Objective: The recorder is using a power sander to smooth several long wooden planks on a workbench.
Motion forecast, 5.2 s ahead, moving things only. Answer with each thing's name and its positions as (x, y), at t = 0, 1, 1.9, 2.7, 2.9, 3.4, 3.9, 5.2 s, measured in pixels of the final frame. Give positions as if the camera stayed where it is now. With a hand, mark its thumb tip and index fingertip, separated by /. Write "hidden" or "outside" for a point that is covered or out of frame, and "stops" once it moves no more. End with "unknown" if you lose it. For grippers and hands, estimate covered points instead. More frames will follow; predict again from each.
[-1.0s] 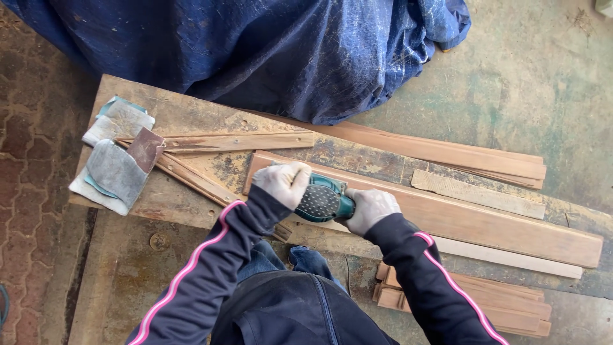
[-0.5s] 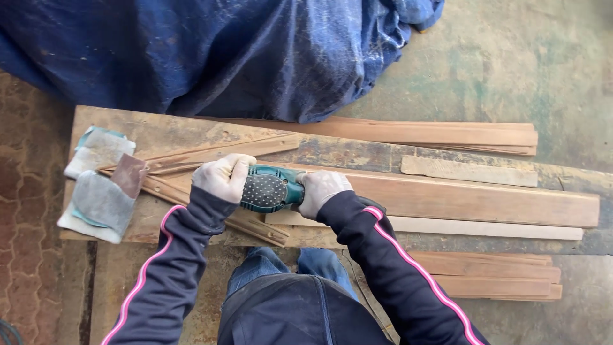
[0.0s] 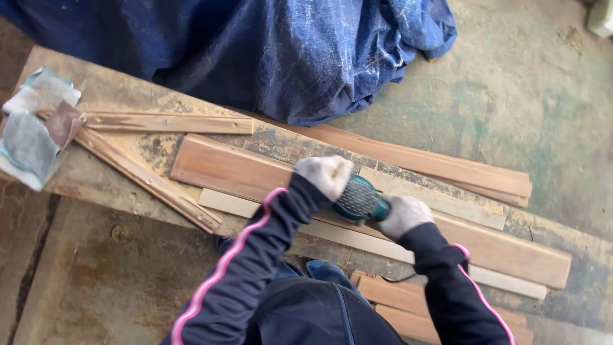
teal power sander: (357, 200) (405, 208) (193, 148) (336, 183) (384, 197) (450, 222) (359, 190) (355, 205)
left hand: (350, 163)/(348, 168) (392, 173)/(383, 180) (150, 102)/(158, 113) (312, 136)/(309, 146) (368, 152)/(362, 161) (442, 182)/(431, 189) (340, 147)/(334, 154) (336, 168)/(338, 171)
right hand: (366, 220)/(374, 205) (410, 227)/(419, 212) (219, 172)/(229, 153) (346, 206)/(355, 190) (391, 222)/(399, 206) (449, 244)/(464, 234) (367, 214)/(378, 199) (388, 226)/(385, 220)

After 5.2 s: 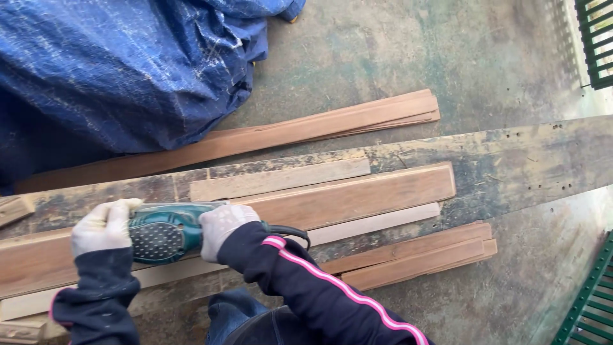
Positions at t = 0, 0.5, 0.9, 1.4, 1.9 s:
teal power sander: (163, 235) (333, 205) (360, 217) (253, 227) (32, 252)
left hand: (122, 203)/(136, 203) (306, 168)/(302, 174) (333, 185)/(330, 191) (198, 198)/(206, 198) outside
right hand: (209, 244)/(212, 235) (346, 223)/(353, 207) (372, 232)/(379, 215) (275, 243)/(280, 219) (69, 265)/(89, 235)

